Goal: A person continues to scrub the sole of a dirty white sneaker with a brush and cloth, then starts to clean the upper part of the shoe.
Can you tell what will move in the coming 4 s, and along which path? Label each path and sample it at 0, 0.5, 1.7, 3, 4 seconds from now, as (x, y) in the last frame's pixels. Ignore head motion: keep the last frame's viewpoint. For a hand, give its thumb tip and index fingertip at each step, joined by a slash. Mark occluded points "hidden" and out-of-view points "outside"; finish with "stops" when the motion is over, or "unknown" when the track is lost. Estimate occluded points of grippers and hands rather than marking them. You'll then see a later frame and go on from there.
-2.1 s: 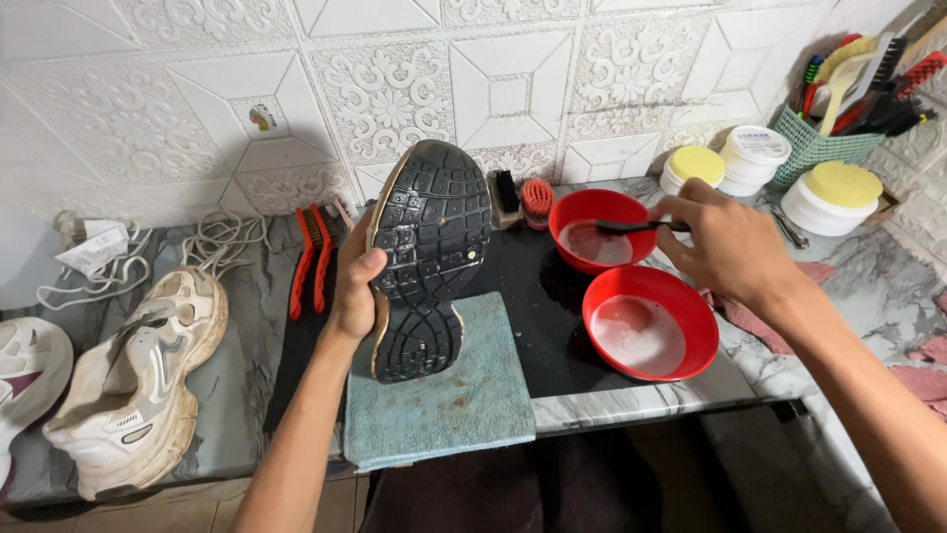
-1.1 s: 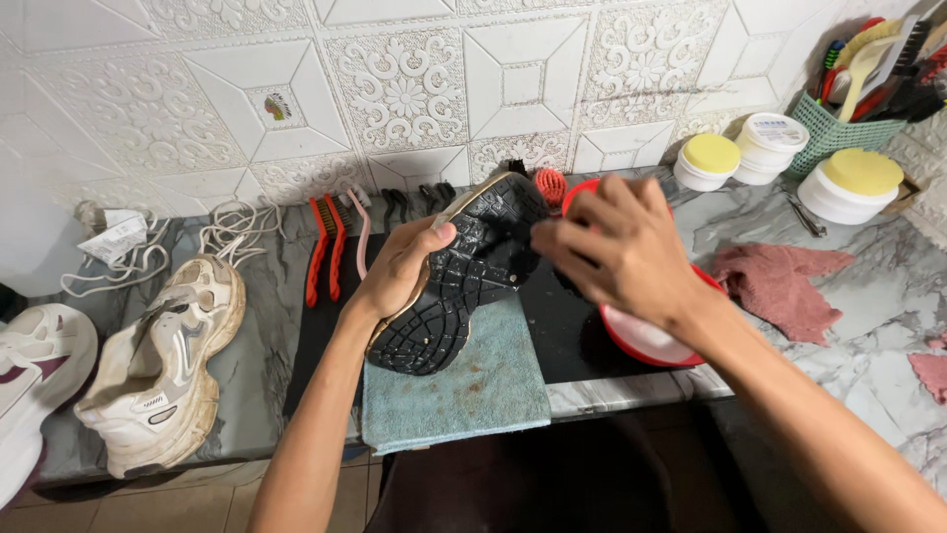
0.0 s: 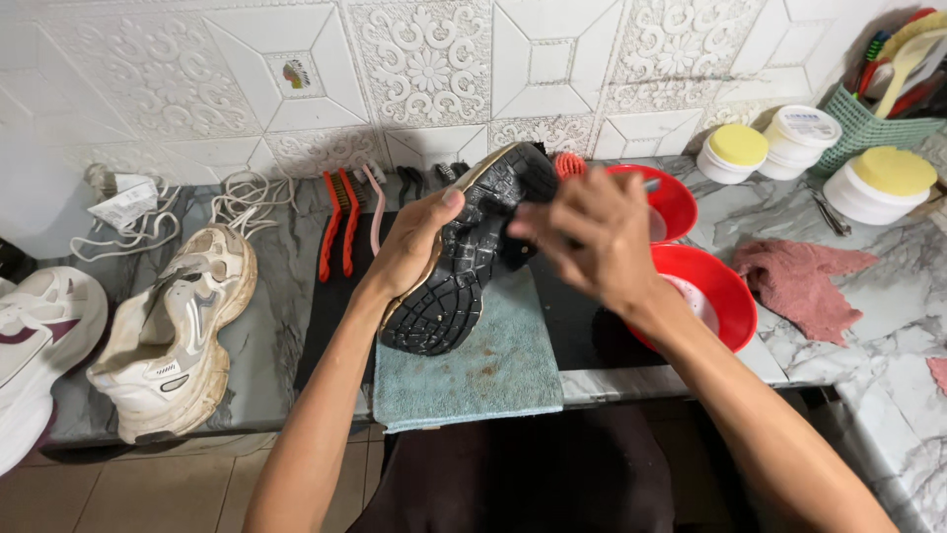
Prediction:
dirty white sneaker with black sole: (466, 249) (463, 246) (459, 244) (465, 230) (446, 225)
black long-handled brush: (540, 237) (533, 229) (517, 253) (571, 344) (571, 344)
pink cloth: (799, 281) (799, 281) (799, 281) (795, 269) (480, 211)
left hand: (458, 209)/(449, 215) (456, 208)/(452, 202) (451, 216)/(460, 178) (428, 204)/(437, 201) (415, 195)/(443, 221)
right hand: (511, 249)/(517, 244) (506, 233)/(507, 235) (506, 238)/(526, 238) (767, 282)/(771, 258) (458, 239)/(458, 237)

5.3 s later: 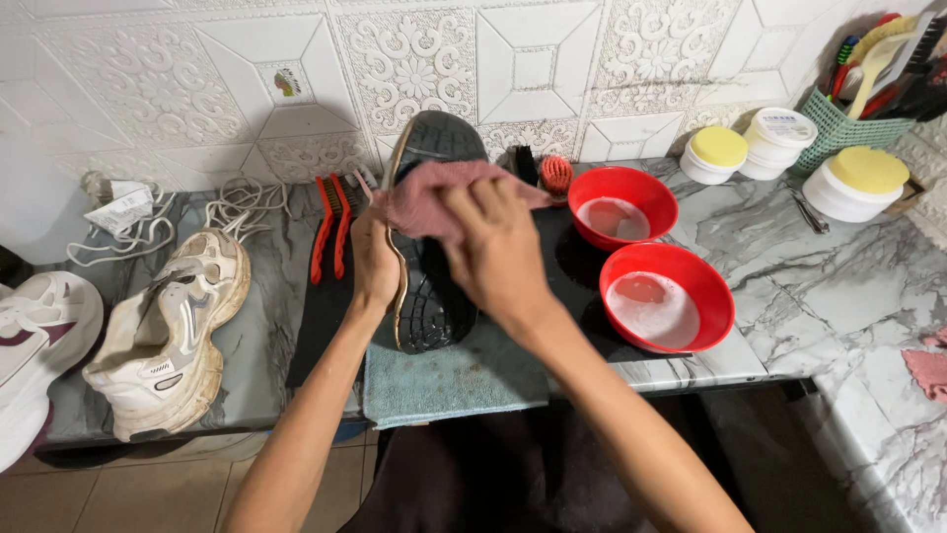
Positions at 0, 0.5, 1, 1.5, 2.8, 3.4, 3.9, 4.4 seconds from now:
dirty white sneaker with black sole: (432, 237) (426, 226) (414, 216) (422, 213) (424, 241) (409, 242) (414, 230) (420, 228)
pink cloth: (451, 197) (456, 200) (454, 244) (425, 279) (413, 180) (452, 165) (466, 141) (540, 290)
left hand: (376, 209)/(413, 220) (371, 208)/(404, 229) (361, 207)/(385, 219) (348, 223)/(388, 233) (373, 230)/(401, 244) (356, 227)/(399, 212) (365, 231)/(398, 206) (361, 242)/(397, 213)
right hand: (447, 228)/(447, 211) (453, 247)/(469, 253) (416, 316)/(423, 292) (404, 332)/(406, 309) (375, 253)/(376, 244) (399, 233)/(416, 217) (394, 176)/(405, 191) (518, 312)/(522, 300)

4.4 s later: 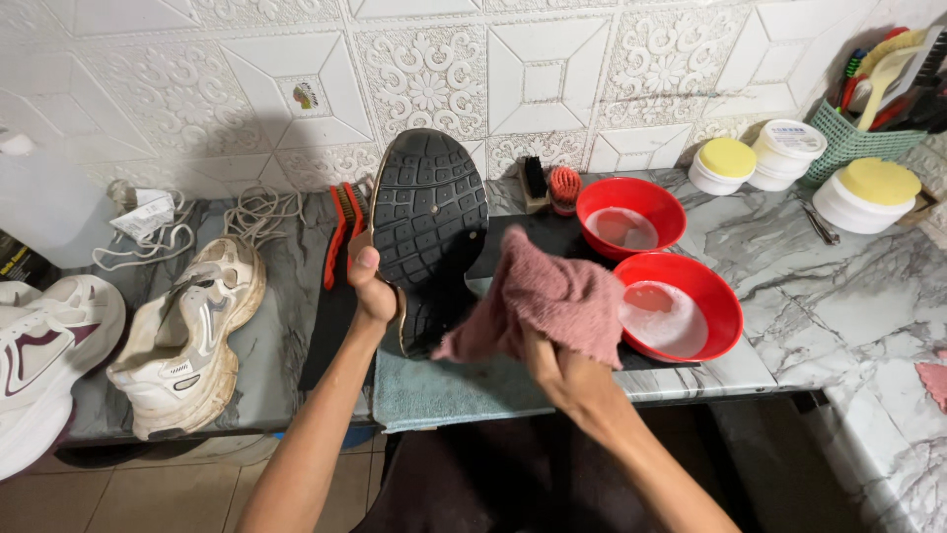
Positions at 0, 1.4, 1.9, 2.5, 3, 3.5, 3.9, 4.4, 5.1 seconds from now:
dirty white sneaker with black sole: (429, 241) (379, 179) (379, 188) (434, 211) (423, 274) (416, 254) (452, 243) (473, 264) (466, 266)
pink cloth: (545, 303) (451, 313) (500, 322) (465, 333) (481, 236) (787, 143) (807, 274) stops
left hand: (373, 254)/(407, 227) (319, 158)/(304, 135) (301, 165)/(292, 141) (357, 220)/(393, 205) (412, 277)/(405, 301) (391, 325)/(394, 225) (460, 311)/(425, 224) (454, 323)/(445, 266) (435, 306)/(436, 281)
right hand: (524, 325)/(527, 313) (438, 332)/(418, 344) (465, 345)/(455, 326) (434, 384)/(452, 333) (479, 254)/(484, 271) (778, 179)/(789, 134) (666, 254)/(683, 184) (487, 338)/(536, 216) (491, 348)/(560, 262)

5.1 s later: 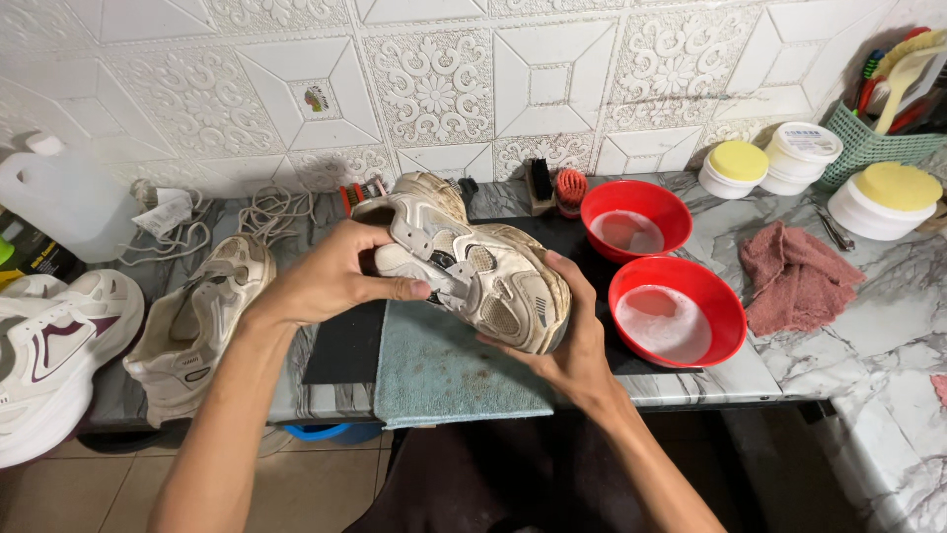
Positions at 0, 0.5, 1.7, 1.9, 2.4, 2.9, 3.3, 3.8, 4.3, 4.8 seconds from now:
dirty white sneaker with black sole: (466, 266) (460, 241) (410, 215) (416, 217) (427, 239) (442, 245) (450, 252) (436, 249) (435, 245) (425, 241)
black long-handled brush: hidden hidden (597, 255) (642, 226) (704, 262) (706, 282) (563, 308) (542, 325) (555, 313) (559, 281)
left hand: (434, 305)/(436, 281) (439, 290)/(447, 281) (449, 279)/(413, 198) (456, 283)/(423, 203) (461, 300)/(430, 222) (467, 291)/(461, 245) (485, 309)/(460, 234) (478, 311)/(451, 226) stops
right hand: (490, 348)/(559, 264) (490, 324)/(556, 253) (608, 272)/(606, 267) (660, 220)/(663, 222) (713, 276)/(734, 273) (735, 307)/(718, 291) (586, 310)/(603, 299) (532, 327)/(560, 319) (530, 319)/(561, 317) (531, 307)/(565, 302)

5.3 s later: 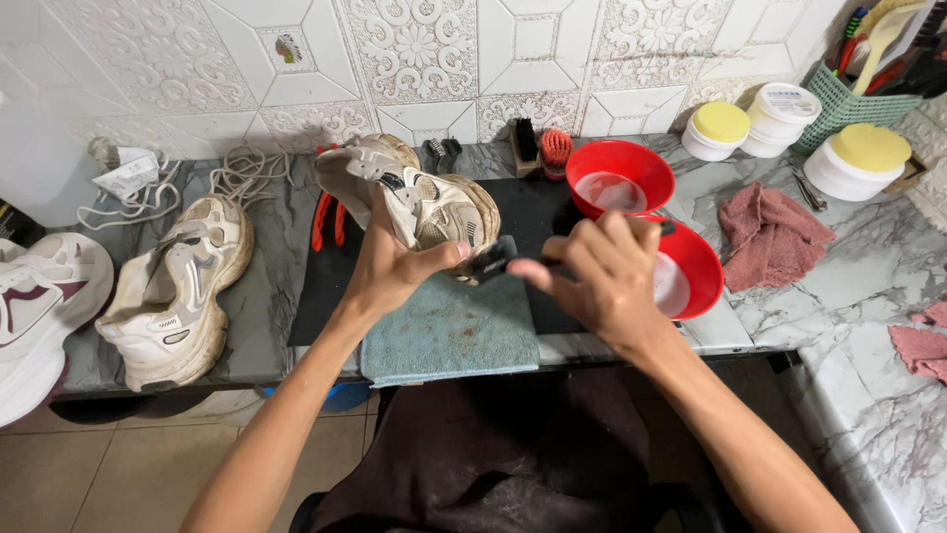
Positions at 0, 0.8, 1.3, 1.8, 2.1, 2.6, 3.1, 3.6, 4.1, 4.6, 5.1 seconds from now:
dirty white sneaker with black sole: (414, 200) (421, 206) (426, 204) (432, 211) (426, 206) (415, 197) stops
black long-handled brush: (540, 261) (540, 276) (552, 259) (541, 275) (528, 286) (518, 253) (630, 185) (677, 243) (656, 240) (532, 268) (545, 251)
left hand: (463, 266)/(421, 184) (465, 259)/(427, 179) (450, 245)/(439, 183) (452, 255)/(448, 180) (444, 259)/(431, 177) (441, 268)/(426, 182) (454, 265)/(418, 179) (467, 255)/(432, 188) (469, 257)/(450, 203) (467, 265)/(418, 178) (464, 271)/(427, 181)
right hand: (514, 271)/(549, 270) (510, 276)/(547, 279) (518, 278)/(554, 276) (513, 276)/(550, 270) (503, 286)/(537, 277) (507, 274)/(540, 268) (658, 192)/(645, 185) (705, 258)/(690, 243) (673, 264)/(657, 242) (533, 286)/(531, 277) (541, 283)/(539, 270)

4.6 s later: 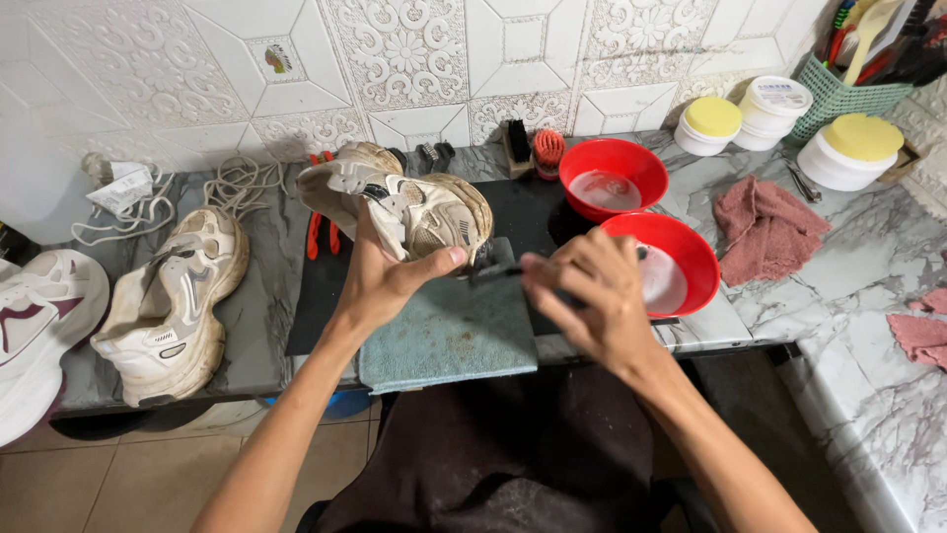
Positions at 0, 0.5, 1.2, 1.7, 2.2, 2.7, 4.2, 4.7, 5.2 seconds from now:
dirty white sneaker with black sole: (402, 204) (406, 204) (406, 207) (420, 223) (379, 198) (378, 205) (403, 197) (380, 199) (375, 202)
black long-handled brush: (525, 269) (539, 252) (536, 264) (521, 305) (511, 263) (550, 315) stops
pink cloth: (768, 228) (768, 228) (768, 228) (768, 228) (768, 228) (768, 228) (475, 272) (441, 293) (456, 356)
left hand: (461, 268)/(410, 182) (459, 274)/(419, 184) (448, 264)/(412, 179) (430, 274)/(429, 192) (407, 251)/(385, 175) (410, 247)/(390, 194) (456, 266)/(440, 196) (384, 231)/(381, 197) (372, 242)/(364, 198)
right hand: (527, 288)/(525, 279) (535, 284)/(532, 272) (522, 285)/(523, 278) (509, 305)/(507, 296) (520, 291)/(507, 274) (718, 209)/(748, 167) (483, 296)/(481, 261) (437, 317)/(424, 302) (459, 332)/(443, 324)

